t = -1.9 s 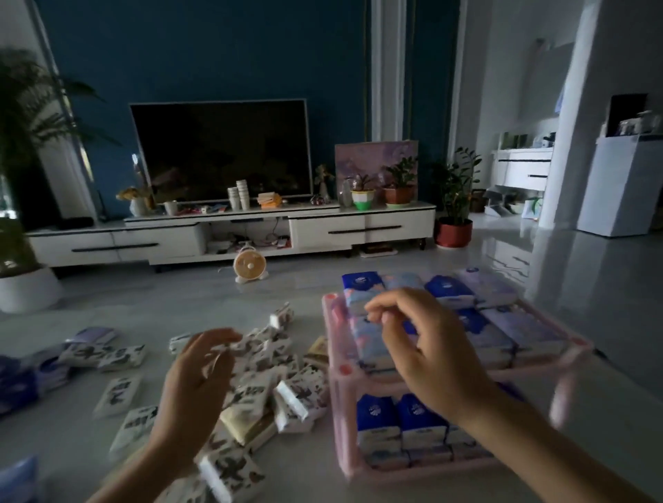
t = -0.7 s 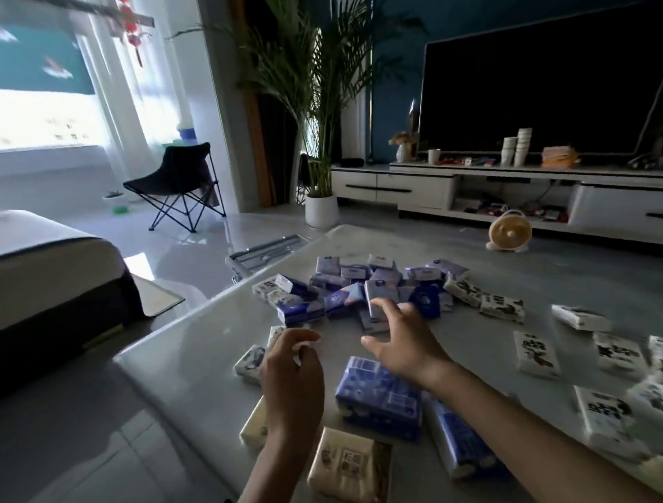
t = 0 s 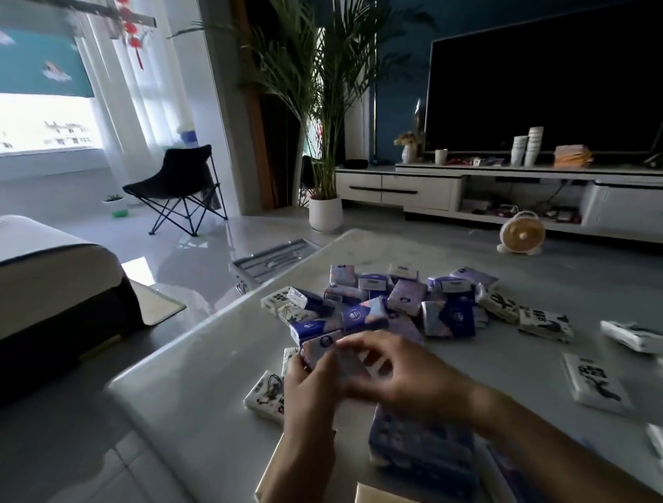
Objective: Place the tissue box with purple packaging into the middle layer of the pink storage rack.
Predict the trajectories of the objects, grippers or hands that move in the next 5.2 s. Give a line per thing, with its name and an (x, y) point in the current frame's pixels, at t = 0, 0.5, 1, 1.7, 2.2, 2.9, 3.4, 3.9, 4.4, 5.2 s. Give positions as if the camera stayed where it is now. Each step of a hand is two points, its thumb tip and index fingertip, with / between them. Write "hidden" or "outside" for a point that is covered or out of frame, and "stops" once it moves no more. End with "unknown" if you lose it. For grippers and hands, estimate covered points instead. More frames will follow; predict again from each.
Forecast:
light blue floral tissue pack: (331, 355) (329, 355) (403, 383) hidden hidden hidden hidden hidden hidden hidden
light blue floral tissue pack: (365, 314) (357, 312) (489, 386) hidden hidden hidden hidden hidden hidden hidden
purple floral tissue pack: (314, 329) (314, 329) (314, 329) (314, 329) (314, 329) (314, 329) (314, 329) (314, 329) (309, 332) (348, 351)
purple floral tissue pack: (406, 330) (406, 330) (406, 330) (406, 330) (406, 330) (406, 330) (406, 330) (406, 330) (406, 330) (392, 324)
left hand: (341, 347)/(345, 339) (334, 361)/(312, 320) (402, 379)/(397, 351) unknown
right hand: (330, 389)/(328, 341) (355, 321)/(349, 284) (510, 352)/(483, 390) unknown

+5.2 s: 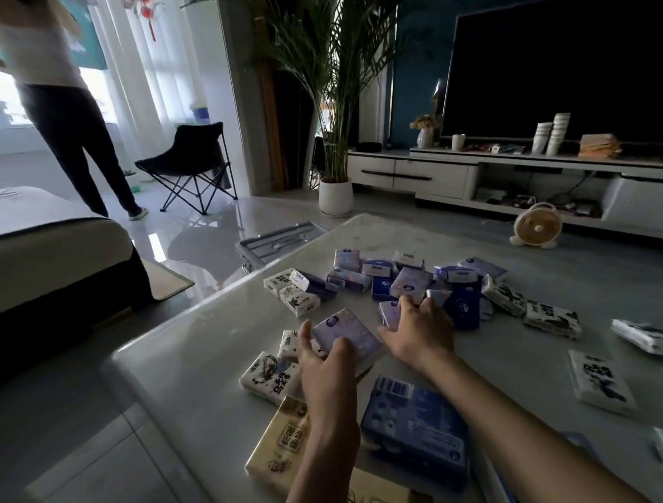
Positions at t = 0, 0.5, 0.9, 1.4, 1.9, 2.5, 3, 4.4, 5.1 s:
purple floral tissue pack: (347, 337) (395, 341) outside hidden hidden hidden hidden hidden hidden
purple floral tissue pack: (395, 313) (442, 342) outside hidden hidden hidden hidden hidden hidden
left hand: (351, 338)/(312, 311) (427, 375)/(380, 323) outside/(652, 439) unknown
right hand: (377, 325)/(400, 300) (433, 334)/(442, 325) outside unknown

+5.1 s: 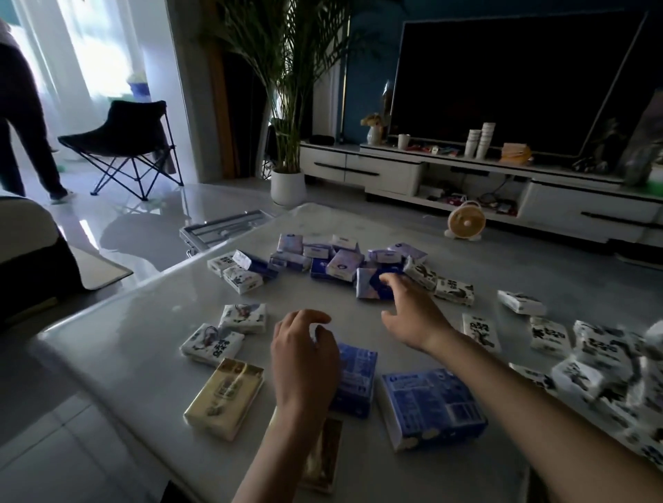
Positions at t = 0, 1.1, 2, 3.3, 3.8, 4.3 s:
dark blue and pastel tissue pack: (377, 283) (305, 300) (345, 297) outside outside hidden
purple floral tissue pack: (344, 264) (343, 258) (421, 308) hidden hidden hidden
left hand: (316, 324)/(328, 313) (296, 288)/(300, 289) (339, 294)/(326, 276) outside outside outside
right hand: (382, 306)/(379, 272) (338, 267)/(353, 239) (414, 337)/(414, 267) outside outside unknown

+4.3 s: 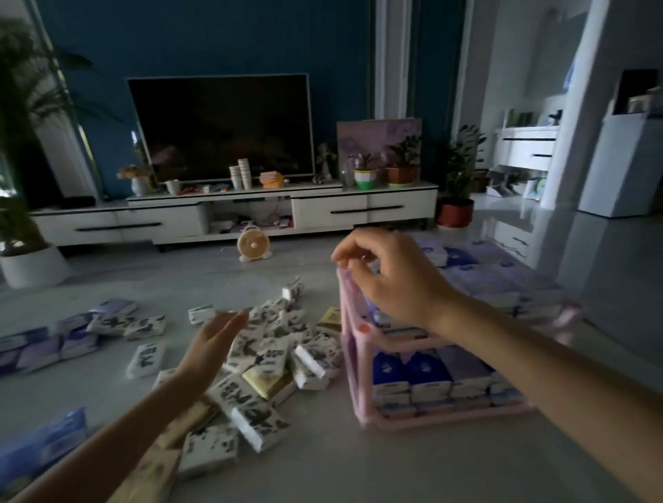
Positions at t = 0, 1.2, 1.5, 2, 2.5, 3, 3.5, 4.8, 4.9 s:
purple floral tissue pack: (39, 354) (39, 354) (38, 357) (20, 393) (39, 408) (43, 379) (132, 348) (449, 237) (450, 237)
dark blue and purple tissue pack: (79, 343) (79, 343) (78, 341) (74, 389) (74, 395) (87, 373) (192, 337) (486, 235) (487, 234)
left hand: (245, 315)/(255, 317) outside outside (18, 407)/(14, 371) (40, 419)/(32, 379) (49, 402)/(35, 342) (148, 395)/(137, 293) (467, 245)/(442, 227) (465, 246)/(440, 230)
right hand: (347, 258)/(330, 259) (6, 385)/(16, 343) (2, 391)/(21, 353) (46, 409)/(39, 347) (34, 424)/(47, 375) (60, 410)/(67, 342) (182, 382)/(165, 289) (482, 259)/(460, 224) (480, 256)/(460, 227)

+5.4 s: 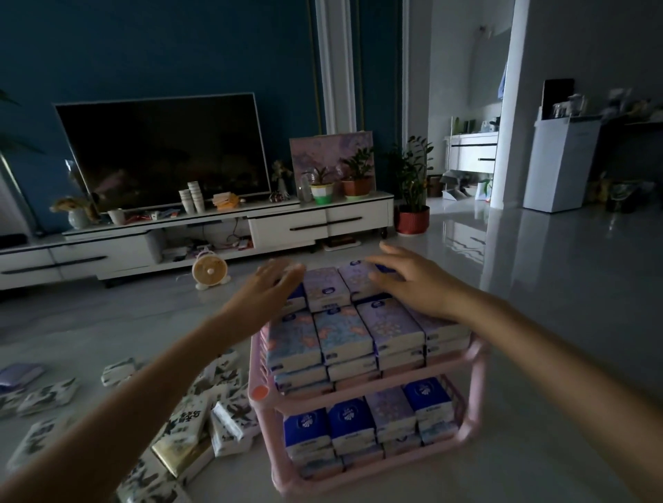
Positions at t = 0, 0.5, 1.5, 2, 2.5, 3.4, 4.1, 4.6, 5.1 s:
left hand: (312, 262)/(302, 280) (329, 292)/(314, 264) (225, 296)/(236, 281) outside outside outside outside outside outside
right hand: (367, 270)/(360, 251) (365, 285)/(364, 260) (306, 300)/(298, 277) (105, 495)/(84, 472) outside outside outside outside outside

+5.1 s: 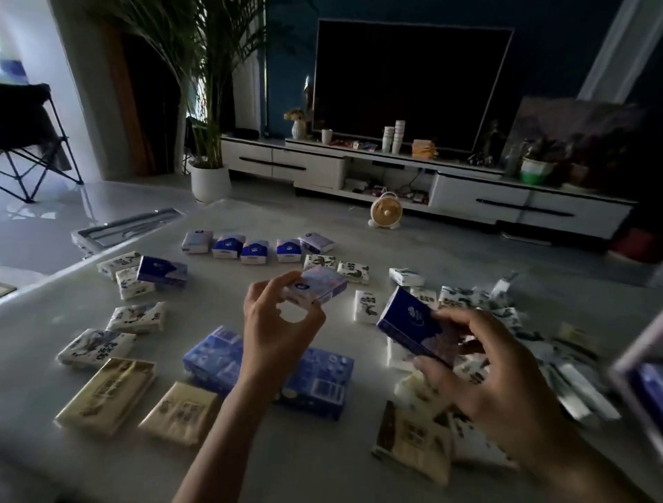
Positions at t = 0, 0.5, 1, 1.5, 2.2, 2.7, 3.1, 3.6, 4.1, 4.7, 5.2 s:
light blue floral tissue pack: (315, 287) outside outside outside outside outside outside hidden hidden hidden hidden
dark blue and purple tissue pack: (418, 327) outside outside outside outside outside outside hidden hidden hidden hidden
dark blue and pastel tissue pack: (163, 271) (163, 271) (163, 271) (163, 271) (163, 271) (163, 271) (163, 271) (163, 271) (163, 271) (166, 282) (181, 298)
left hand: (318, 306)/(304, 271) outside outside outside outside outside (428, 389)/(457, 370) (267, 311)/(282, 302) (151, 310)/(162, 298) (158, 276)/(163, 276) (172, 290)/(178, 273)
right hand: (418, 369)/(422, 319) outside outside outside outside outside outside (430, 367)/(408, 362) (177, 299)/(182, 259) (148, 296)/(159, 262) (237, 256)/(248, 231)

